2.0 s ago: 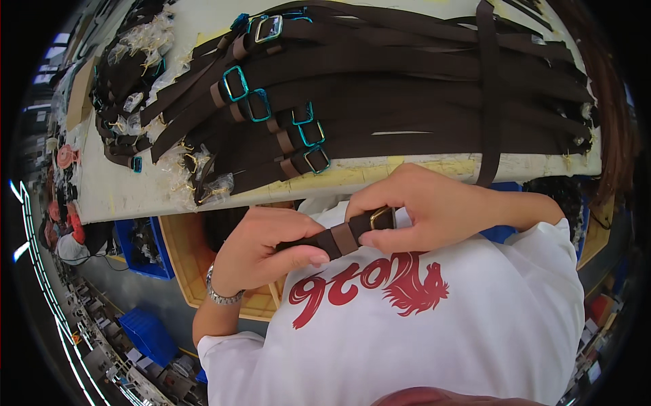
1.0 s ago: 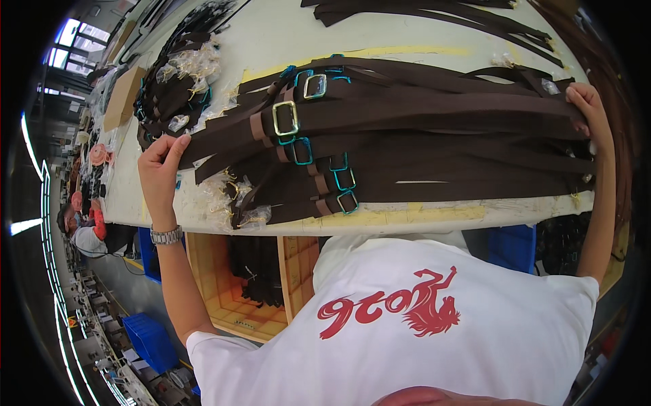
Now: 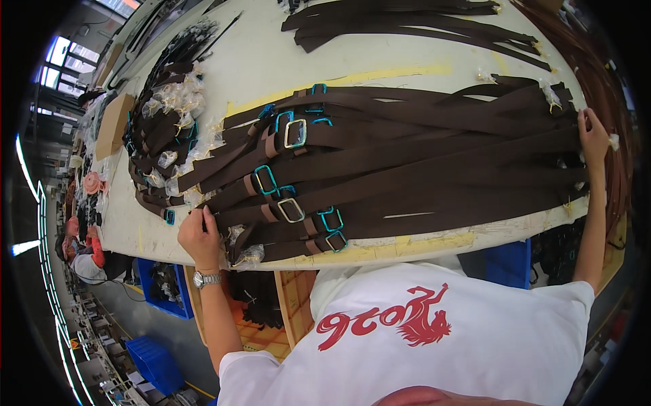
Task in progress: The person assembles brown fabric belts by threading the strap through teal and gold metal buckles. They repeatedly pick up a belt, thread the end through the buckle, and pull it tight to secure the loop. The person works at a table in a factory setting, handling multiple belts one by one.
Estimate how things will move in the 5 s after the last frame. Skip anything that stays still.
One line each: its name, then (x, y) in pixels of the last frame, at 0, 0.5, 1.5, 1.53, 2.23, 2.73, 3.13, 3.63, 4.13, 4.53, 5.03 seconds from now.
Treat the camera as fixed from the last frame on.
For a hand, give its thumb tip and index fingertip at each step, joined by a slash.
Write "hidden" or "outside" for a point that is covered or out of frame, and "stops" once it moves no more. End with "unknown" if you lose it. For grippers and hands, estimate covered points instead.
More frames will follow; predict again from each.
short brown strap with teal buckle: (154, 208) (154, 208) (154, 208) (154, 208) (147, 210) (107, 259) (204, 235) (278, 239) (283, 240) (292, 239) (289, 231)
long brown fabric strap: (427, 31) (427, 31) (427, 31) (427, 31) (419, 45) (417, 42) (421, 100) (422, 182) (420, 186) (421, 191) (428, 201)
left hand: (205, 207)/(203, 220) (215, 216)/(208, 208) (162, 204)/(159, 199) (156, 208)/(153, 202) (144, 226)/(141, 214) (81, 251)/(84, 245) (190, 261)/(206, 245) (275, 263)/(288, 254) (278, 255)/(279, 241) (279, 252)/(268, 233) (275, 243)/(274, 220)
right hand: (581, 110)/(584, 112) (454, 42)/(452, 33) (372, 42)/(371, 29) (370, 42)/(369, 30) (357, 52)/(356, 37) (351, 32)/(352, 29) (326, 106)/(323, 136) (283, 243)/(282, 235) (276, 246)/(281, 239) (284, 249)/(293, 253) (304, 260)/(302, 235)

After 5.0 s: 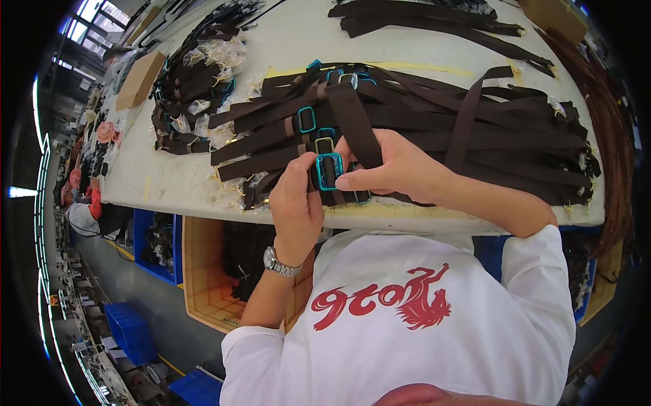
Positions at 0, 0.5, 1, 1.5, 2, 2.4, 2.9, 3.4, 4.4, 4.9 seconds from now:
short brown strap with teal buckle: (318, 177) (317, 171) (335, 216) (331, 211) (320, 196) (327, 209) (346, 240) (348, 246) (342, 231) (346, 218)
long brown fabric strap: (448, 173) (453, 135) (454, 174) (450, 179) (446, 177) (437, 192) (437, 219) (445, 219) (450, 213) (439, 195)
left hand: (305, 182)/(312, 154) (284, 207)/(297, 178) (356, 242)/(341, 200) (352, 232)/(338, 197) (339, 227)/(323, 182) (348, 239)/(339, 198) (362, 274)/(361, 234) (359, 280)/(359, 241) (359, 265)/(359, 227) (368, 238)/(368, 203)
right hand: (341, 187)/(340, 168) (359, 156)/(363, 146) (354, 223)/(364, 216) (352, 205)/(360, 215) (364, 204)/(351, 218) (359, 206)/(362, 234) (367, 250)/(379, 273) (372, 255)/(377, 274) (371, 240)/(376, 260) (375, 234)/(373, 245)

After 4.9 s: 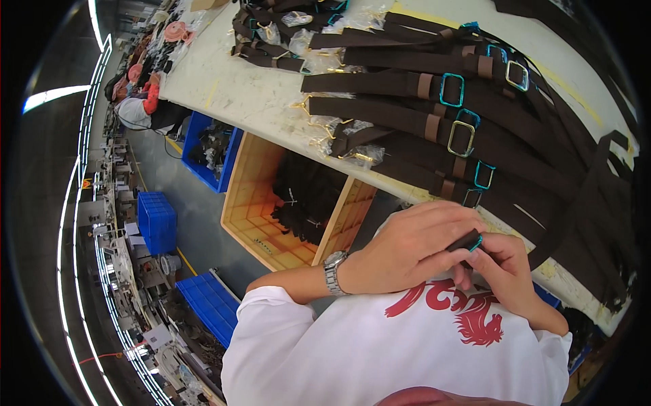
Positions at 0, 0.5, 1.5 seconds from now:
short brown strap with teal buckle: (463, 247) (528, 301) (441, 243)
long brown fabric strap: (541, 252) (572, 277) (540, 265)
left hand: (461, 261)/(480, 226) (537, 331)/(548, 313) (428, 239)/(438, 234)
right hand: (468, 256)/(458, 264) (502, 294)/(505, 255) (464, 252)/(452, 236)

